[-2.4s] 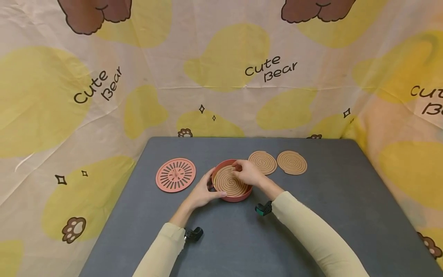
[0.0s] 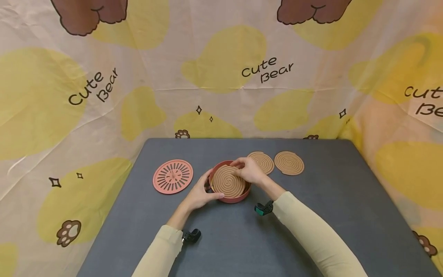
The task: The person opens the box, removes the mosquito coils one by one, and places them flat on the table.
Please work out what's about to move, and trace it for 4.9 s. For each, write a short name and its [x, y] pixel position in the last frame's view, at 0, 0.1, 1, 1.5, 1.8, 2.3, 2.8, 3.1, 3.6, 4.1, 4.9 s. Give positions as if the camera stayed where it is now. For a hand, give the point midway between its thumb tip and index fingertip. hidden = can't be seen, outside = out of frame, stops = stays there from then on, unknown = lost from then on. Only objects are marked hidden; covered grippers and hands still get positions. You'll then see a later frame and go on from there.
tan spiral mosquito coil: [228, 182] [229, 181] [249, 172] [264, 169] [275, 168] [291, 165] [305, 159] [312, 156] [321, 158] [319, 162] [319, 165]
right hand: [228, 169] [228, 168] [251, 158] [268, 156] [278, 156] [297, 153] [312, 151] [321, 150] [330, 154] [328, 159] [323, 153]

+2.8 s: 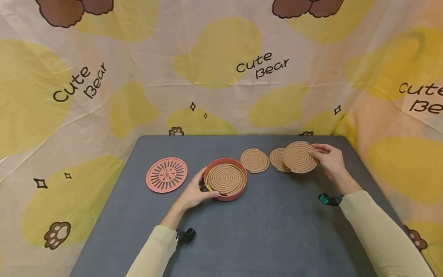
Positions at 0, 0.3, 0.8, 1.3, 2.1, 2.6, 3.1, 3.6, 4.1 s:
tan spiral mosquito coil: [300, 157] [307, 154] [316, 156] [314, 159] [314, 163] stops
right hand: [308, 148] [316, 147] [325, 151] [323, 156] [318, 150] [292, 148] [271, 152] [255, 157] [243, 161]

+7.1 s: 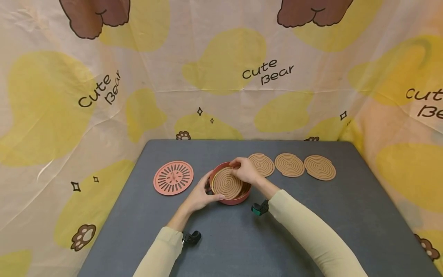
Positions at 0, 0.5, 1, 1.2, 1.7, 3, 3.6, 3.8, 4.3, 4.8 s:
tan spiral mosquito coil: [227, 184] [227, 183] [233, 179] [237, 176] [252, 173] [308, 184] [326, 192] [331, 194] stops
right hand: [227, 169] [226, 169] [232, 165] [237, 162] [254, 158] [314, 170] [331, 182] [336, 183] [340, 187] [335, 181]

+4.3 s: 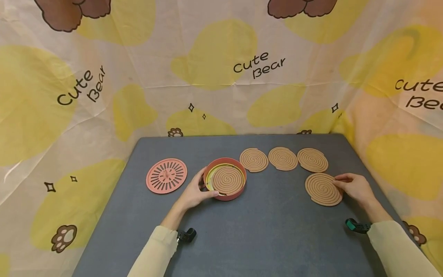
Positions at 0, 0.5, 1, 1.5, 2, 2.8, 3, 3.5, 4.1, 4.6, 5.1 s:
right hand: [332, 180] [328, 174] [305, 165] [281, 162] [258, 161] [234, 163] [228, 163] [219, 165] [215, 167] stops

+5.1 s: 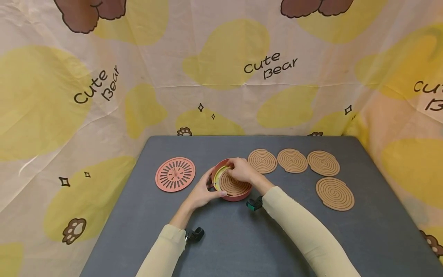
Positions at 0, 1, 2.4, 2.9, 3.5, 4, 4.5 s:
tan spiral mosquito coil: [235, 181] [235, 180] [242, 174] [260, 174] [284, 181] [295, 188] [296, 191]
right hand: [223, 169] [227, 166] [240, 158] [260, 157] [286, 164] [297, 173] [300, 178]

